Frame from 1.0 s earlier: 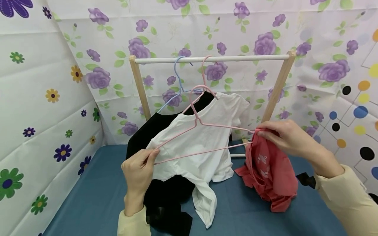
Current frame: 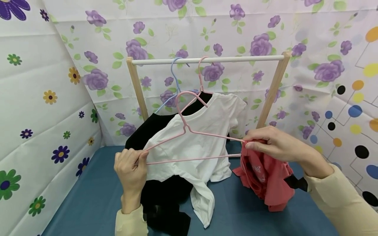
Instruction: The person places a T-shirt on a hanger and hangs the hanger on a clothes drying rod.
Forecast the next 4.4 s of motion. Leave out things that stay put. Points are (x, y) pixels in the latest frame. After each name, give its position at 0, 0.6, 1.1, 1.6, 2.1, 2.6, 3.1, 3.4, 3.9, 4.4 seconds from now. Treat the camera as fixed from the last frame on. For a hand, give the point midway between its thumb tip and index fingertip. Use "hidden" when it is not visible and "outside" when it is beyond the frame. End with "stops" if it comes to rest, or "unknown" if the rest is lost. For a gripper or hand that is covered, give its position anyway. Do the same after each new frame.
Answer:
pink wire hanger: (189, 132) (188, 135) (205, 141) (209, 143) (213, 138) (227, 139) (237, 144) (252, 143) (264, 142) (276, 140)
coral red printed T-shirt: (266, 174) (266, 177) (267, 178) (263, 177) (255, 175) (264, 172) (272, 172) (272, 176) (265, 177) (266, 175)
left hand: (146, 155) (146, 154) (156, 154) (159, 155) (163, 154) (175, 152) (187, 150) (206, 164) (239, 186) (230, 185)
right hand: (243, 146) (241, 149) (238, 153) (229, 152) (224, 145) (225, 146) (231, 150) (244, 151) (253, 147) (267, 146)

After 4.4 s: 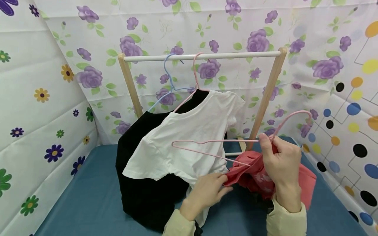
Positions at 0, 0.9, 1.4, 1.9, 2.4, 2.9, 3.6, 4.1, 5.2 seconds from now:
pink wire hanger: (271, 139) (283, 138) (278, 140) (266, 142) (250, 144) (242, 147) (226, 148) (216, 146) (200, 143)
coral red printed T-shirt: (262, 174) (256, 172) (249, 172) (244, 176) (240, 179) (234, 180) (223, 182) (216, 179) (212, 179)
left hand: (225, 185) (192, 162) (184, 162) (191, 160) (202, 164) (203, 161) (188, 160) (180, 158) (166, 158)
right hand: (262, 145) (272, 142) (267, 143) (256, 145) (242, 148) (234, 152) (240, 148) (245, 148) (259, 157)

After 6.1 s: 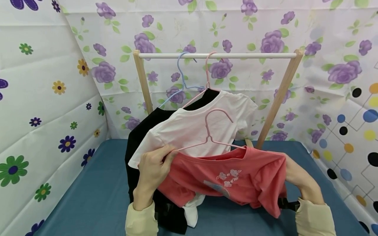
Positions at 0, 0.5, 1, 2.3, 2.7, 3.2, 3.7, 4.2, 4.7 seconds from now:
pink wire hanger: (210, 140) (210, 137) (224, 137) (229, 124) (220, 118) (209, 108) (205, 103) (213, 98) (224, 83)
coral red printed T-shirt: (223, 177) (222, 175) (226, 177) (223, 172) (219, 168) (213, 163) (211, 158) (215, 155) (221, 146)
left hand: (176, 153) (178, 152) (187, 150) (172, 149) (166, 147) (159, 146) (158, 144) (169, 139) (180, 123)

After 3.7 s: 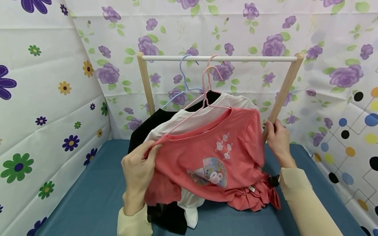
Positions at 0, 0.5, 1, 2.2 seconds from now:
pink wire hanger: (206, 104) (214, 99) (225, 85) (230, 89)
coral red printed T-shirt: (211, 159) (216, 156) (221, 147) (225, 149)
left hand: (160, 144) (170, 140) (182, 123) (190, 123)

